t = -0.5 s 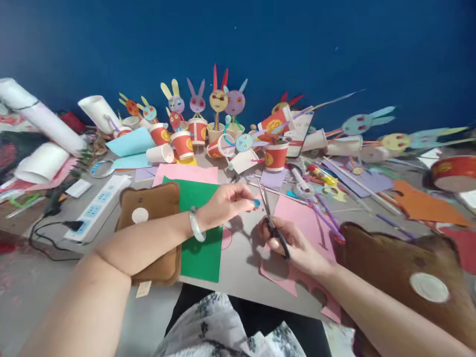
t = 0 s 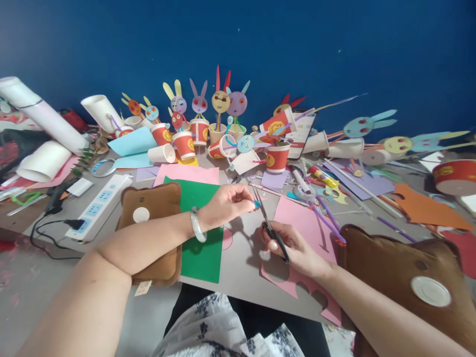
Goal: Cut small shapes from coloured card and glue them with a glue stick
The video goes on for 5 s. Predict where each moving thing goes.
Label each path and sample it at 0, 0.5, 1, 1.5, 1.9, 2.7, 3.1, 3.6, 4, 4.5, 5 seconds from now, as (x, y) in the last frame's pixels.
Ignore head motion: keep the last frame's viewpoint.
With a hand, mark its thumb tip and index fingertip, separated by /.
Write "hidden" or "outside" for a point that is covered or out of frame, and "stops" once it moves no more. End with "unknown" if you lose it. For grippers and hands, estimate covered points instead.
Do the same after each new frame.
black-handled scissors: (269, 226) (268, 226) (282, 209) (280, 218) (284, 218) (279, 218) stops
small blue card circle: (257, 204) (256, 204) (253, 201) (241, 225) (241, 216) stops
pink card circle: (226, 238) (226, 238) (226, 238) (226, 238) (226, 238) (226, 238) (226, 238) (226, 238) (226, 238) (232, 220) (256, 183)
left hand: (254, 206)/(251, 205) (255, 205)/(251, 205) (248, 200)/(247, 205) (235, 219)/(228, 224) (230, 204)/(225, 211) (237, 218)/(235, 220) (233, 208)/(237, 213) (233, 211)/(232, 216) (220, 207)/(228, 209) (209, 197)/(208, 206) (225, 204)/(224, 211)
right hand: (265, 242)/(269, 245) (264, 240)/(268, 246) (272, 217)/(279, 234) (269, 227)/(278, 237) (270, 226)/(282, 237) (266, 225)/(276, 235) (268, 226)/(279, 237) (269, 226)/(279, 235) (271, 226)/(281, 236) (272, 223)/(282, 232) (269, 221)/(279, 233)

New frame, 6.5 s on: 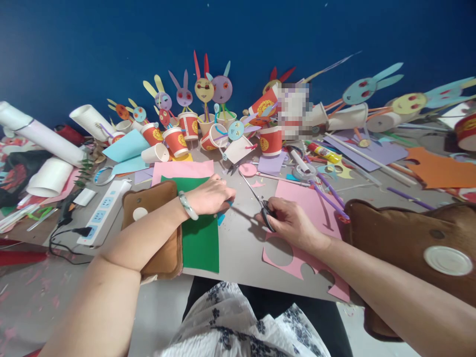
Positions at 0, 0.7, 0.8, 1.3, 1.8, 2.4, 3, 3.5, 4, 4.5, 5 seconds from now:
blue card scrap with a hole: (221, 218) (221, 218) (221, 218) (221, 218) (221, 218) (220, 218) (213, 214) (220, 211) (219, 213) (223, 207) (222, 201)
left hand: (228, 202)/(228, 204) (225, 204)/(225, 209) (224, 203)/(224, 209) (219, 204)/(218, 207) (218, 209)/(217, 210) (216, 218)/(219, 215) (208, 213)/(209, 215) (213, 207)/(215, 210) (211, 209)/(214, 213) (216, 206)/(219, 207) (222, 197)/(221, 195)

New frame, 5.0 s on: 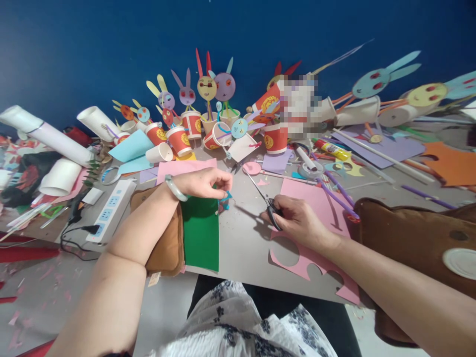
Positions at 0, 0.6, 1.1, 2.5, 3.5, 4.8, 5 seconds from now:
black-handled scissors: (269, 205) (269, 206) (269, 206) (274, 201) (268, 230) (271, 208) (270, 208)
blue card scrap with a hole: (225, 199) (219, 211) (221, 207) (254, 208) (260, 196) (240, 167) (243, 170)
left hand: (226, 196)/(224, 194) (212, 209)/(215, 208) (213, 204)/(217, 204) (264, 208)/(260, 201) (274, 206)/(262, 218) (250, 174)/(247, 178) (255, 177)/(255, 180)
right hand: (263, 212)/(281, 219) (264, 212)/(281, 219) (263, 212)/(282, 218) (267, 210)/(272, 214) (280, 218)/(275, 227) (259, 219)/(275, 222) (258, 219)/(272, 222)

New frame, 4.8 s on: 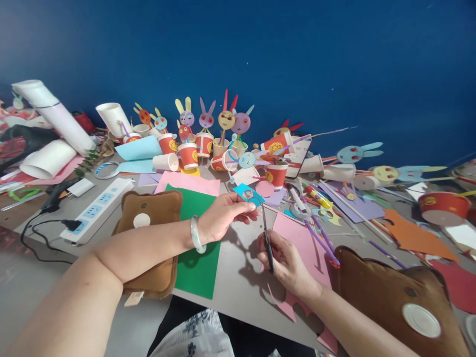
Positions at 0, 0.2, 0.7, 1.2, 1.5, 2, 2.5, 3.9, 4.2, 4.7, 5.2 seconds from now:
blue card scrap with a hole: (249, 195) (251, 199) (256, 205) stops
left hand: (258, 204)/(252, 207) (262, 208)/(259, 210) (267, 213)/(262, 219) (269, 215)/(262, 222) (268, 218)/(264, 223) (266, 217)/(262, 221) (266, 217)/(261, 220) (263, 218)/(260, 221) (262, 218)/(259, 220) (262, 217)/(254, 220) (261, 217)/(252, 221)
right hand: (255, 247)/(267, 253) (254, 247)/(265, 253) (258, 249)/(264, 254) (261, 250)/(266, 255) (264, 251)/(267, 256) (261, 249)/(266, 256) (263, 249)/(267, 256) (265, 253)/(268, 259) stops

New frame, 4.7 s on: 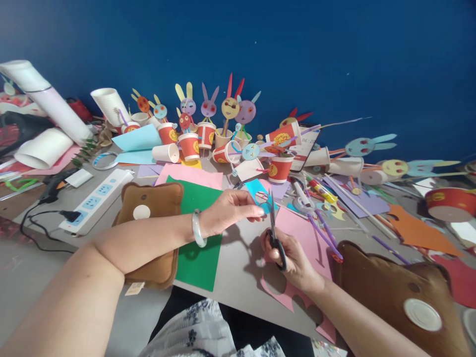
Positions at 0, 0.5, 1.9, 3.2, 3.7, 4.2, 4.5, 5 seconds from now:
blue card scrap with a hole: (258, 194) (259, 196) (262, 198) (261, 201) (259, 199) (260, 199) (259, 199) (261, 204)
left hand: (267, 211)/(259, 214) (266, 211)/(256, 214) (264, 206)/(251, 208) (265, 211)/(255, 213) (264, 211)/(253, 211) (264, 210)/(255, 210) (263, 206)/(257, 210) (262, 212)/(253, 216)
right hand: (271, 248)/(271, 253) (271, 249)/(270, 253) (269, 249)/(272, 256) (267, 252)/(269, 256) (270, 253)/(269, 257) (270, 253)/(271, 258) (270, 252)/(272, 258) (272, 261)/(272, 261)

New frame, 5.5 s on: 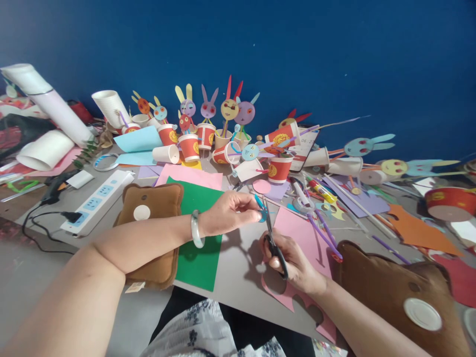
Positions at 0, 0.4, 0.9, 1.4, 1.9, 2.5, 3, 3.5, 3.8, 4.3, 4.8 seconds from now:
left hand: (261, 216)/(254, 219) (262, 216)/(252, 219) (263, 217)/(251, 219) (263, 217)/(253, 220) (263, 217)/(253, 220) (264, 217)/(252, 219) (262, 214)/(251, 216) (263, 208)/(255, 213) (267, 198)/(258, 214) (266, 213)/(256, 215) (264, 208)/(256, 210)
right hand: (272, 260)/(272, 260) (271, 261)/(272, 259) (269, 260)/(271, 259) (269, 260)/(272, 258) (270, 260)/(271, 259) (270, 258)/(272, 259) (270, 258)/(273, 258) (271, 255)/(272, 258) (272, 253)/(274, 257) (270, 251)/(272, 258) (271, 248)/(273, 257)

